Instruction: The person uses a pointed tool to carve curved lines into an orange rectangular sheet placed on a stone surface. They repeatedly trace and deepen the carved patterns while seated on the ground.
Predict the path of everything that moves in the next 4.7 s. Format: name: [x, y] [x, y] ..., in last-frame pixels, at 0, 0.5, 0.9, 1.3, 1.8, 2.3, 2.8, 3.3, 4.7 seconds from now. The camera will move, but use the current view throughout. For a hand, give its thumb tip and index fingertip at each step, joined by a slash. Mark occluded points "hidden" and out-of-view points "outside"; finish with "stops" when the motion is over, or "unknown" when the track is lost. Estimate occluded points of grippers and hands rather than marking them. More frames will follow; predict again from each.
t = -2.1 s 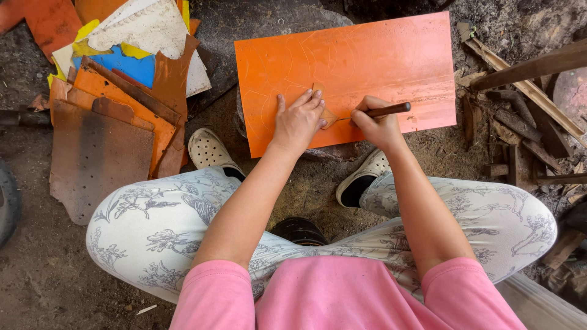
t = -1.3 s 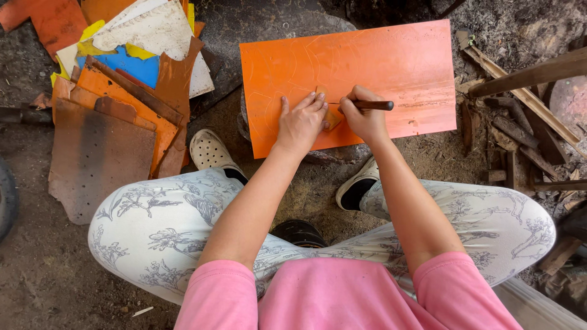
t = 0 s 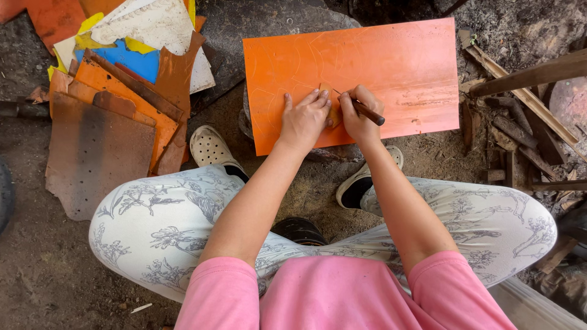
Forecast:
wooden-handled pointed awl: [361, 108] [362, 105] [352, 152] [331, 155] [334, 156] [339, 149] [361, 152] [367, 147] [346, 76]
small curved orange-tan template: [332, 108] [333, 108] [333, 118] [333, 117] [342, 119] [342, 118] [342, 118] [338, 117] hidden
left hand: [328, 121]/[329, 102] [328, 121]/[328, 103] [325, 99]/[325, 102] [323, 109]/[324, 106] [338, 95]/[340, 98] [333, 103]/[338, 104] [333, 100]/[335, 104] [328, 99]/[331, 103] [362, 123]/[359, 107]
right hand: [345, 93]/[349, 102] [344, 97]/[350, 106] [338, 130]/[341, 139] [323, 130]/[329, 141] [325, 130]/[330, 140] [332, 127]/[338, 138] [345, 134]/[346, 142] [352, 133]/[352, 141] [338, 98]/[347, 98]

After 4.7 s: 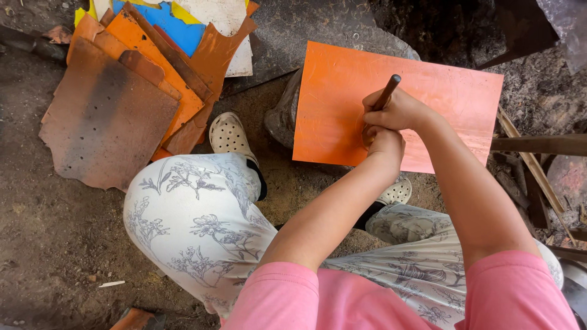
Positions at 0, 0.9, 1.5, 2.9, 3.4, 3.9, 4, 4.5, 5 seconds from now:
wooden-handled pointed awl: [382, 99] [396, 80] [406, 90] [383, 143] [369, 145] [373, 144] [374, 144] [392, 140] [364, 145]
small curved orange-tan template: hidden [373, 112] [374, 112] [379, 118] [366, 122] [364, 129] [361, 128] [362, 118] [358, 118]
large orange rectangular sheet: [396, 112] [396, 112] [396, 112] [384, 107] [365, 106] stops
left hand: [381, 147]/[382, 131] [374, 145]/[376, 129] [371, 142]/[373, 127] [277, 105]/[264, 99] [252, 89]/[241, 82] [309, 99]/[306, 87] [343, 138]/[354, 129] [356, 124]/[352, 112] [319, 101]/[318, 84]
right hand: [369, 118]/[378, 120] [375, 94]/[381, 95] [382, 94]/[385, 99] [367, 139]/[384, 139] [358, 141]/[375, 138] [353, 149]/[380, 139] [357, 146]/[379, 138] [373, 131]/[389, 134] [352, 142]/[366, 135]

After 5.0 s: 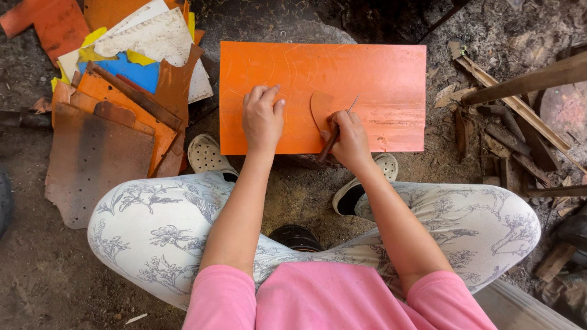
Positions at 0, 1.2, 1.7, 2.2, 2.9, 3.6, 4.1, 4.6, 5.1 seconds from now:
wooden-handled pointed awl: [335, 134] [348, 132] [342, 134] [382, 89] [349, 78] [345, 74] [345, 112] [345, 114] [367, 82]
left hand: [282, 103]/[277, 88] [320, 131]/[317, 107] [320, 134]/[318, 107] [321, 134]/[318, 105] [317, 135]/[317, 108] [311, 127]/[317, 108] [312, 128]/[318, 108] [313, 129]/[318, 109] [319, 133]/[318, 108]
right hand: [323, 134]/[333, 123] [333, 128]/[341, 119] [328, 136]/[334, 123] [364, 85]/[356, 88] [331, 79]/[341, 79] [330, 77]/[339, 77] [339, 98]/[340, 95] [343, 102]/[342, 101] [352, 74]/[351, 80]

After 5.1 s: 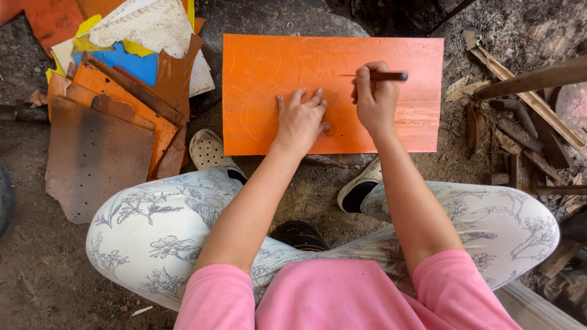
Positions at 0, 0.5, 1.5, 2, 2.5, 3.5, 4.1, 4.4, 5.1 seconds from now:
wooden-handled pointed awl: [376, 76] [358, 74] [374, 97] [364, 120] [372, 129] [333, 142] [335, 146] [349, 152] [368, 133]
left hand: [324, 129]/[324, 103] [324, 128]/[324, 102] [327, 125]/[327, 100] [328, 123]/[326, 98] [326, 119]/[324, 97] [316, 96]/[318, 98] [318, 97]/[314, 100] [325, 119]/[315, 94] [324, 124]/[320, 100]
right hand: [361, 68]/[359, 74] [341, 69]/[346, 77] [358, 88]/[362, 96] [351, 107]/[354, 118] [357, 118]/[360, 127] [321, 125]/[325, 128] [323, 130]/[331, 137] [336, 140]/[341, 146] [340, 129]/[345, 132]

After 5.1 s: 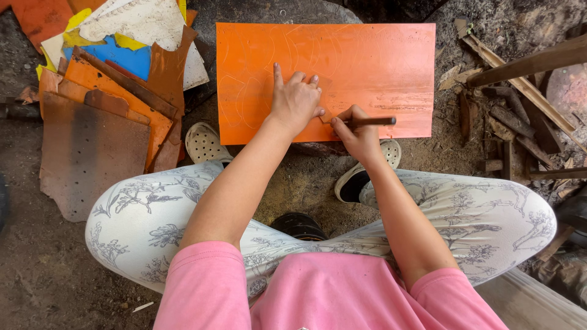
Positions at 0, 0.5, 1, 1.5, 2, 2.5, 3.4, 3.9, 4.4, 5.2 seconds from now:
wooden-handled pointed awl: [363, 122] [366, 117] [370, 110] [370, 103] [361, 104] [364, 124] [379, 125] [364, 104] [356, 110] [380, 90]
left hand: [320, 114]/[315, 90] [317, 116]/[315, 93] [315, 115]/[313, 93] [314, 114]/[313, 92] [316, 115]/[316, 92] [317, 114]/[316, 92] [318, 113]/[316, 91] [318, 112]/[315, 92] [318, 112]/[316, 93] [322, 99]/[321, 95]
right hand: [336, 119]/[341, 122] [339, 117]/[341, 122] [342, 109]/[345, 116] [342, 100]/[345, 108] [336, 99]/[340, 107] [343, 111]/[345, 116] [351, 114]/[354, 119] [338, 96]/[344, 100] [334, 97]/[339, 102] [347, 96]/[355, 94]

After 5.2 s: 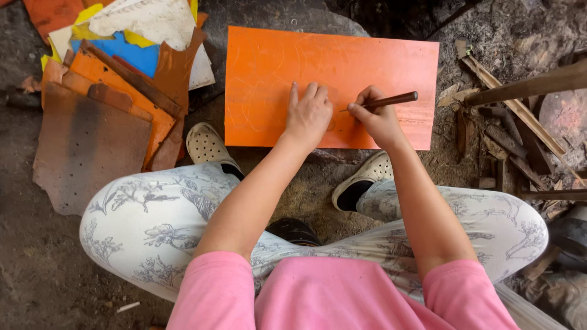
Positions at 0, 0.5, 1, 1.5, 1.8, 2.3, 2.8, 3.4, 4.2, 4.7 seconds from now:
wooden-handled pointed awl: [382, 102] [358, 113] [366, 88] [351, 87] [344, 76] [346, 60] [351, 57] [361, 64] [378, 94] [346, 118]
left hand: [325, 107]/[324, 103] [330, 118]/[329, 116] [345, 131]/[340, 112] [345, 133]/[342, 116] [344, 135]/[340, 120] [340, 139]/[338, 128] [335, 138]/[335, 129] [332, 136]/[332, 123] [327, 129]/[330, 117] [231, 98]/[218, 89]
right hand: [350, 106]/[358, 105] [347, 98]/[343, 96] [347, 88]/[346, 90] [335, 99]/[345, 98] [331, 91]/[341, 89] [330, 74]/[340, 75] [335, 69]/[343, 71] [342, 70]/[350, 74] [360, 80]/[360, 79] [332, 115]/[347, 111]

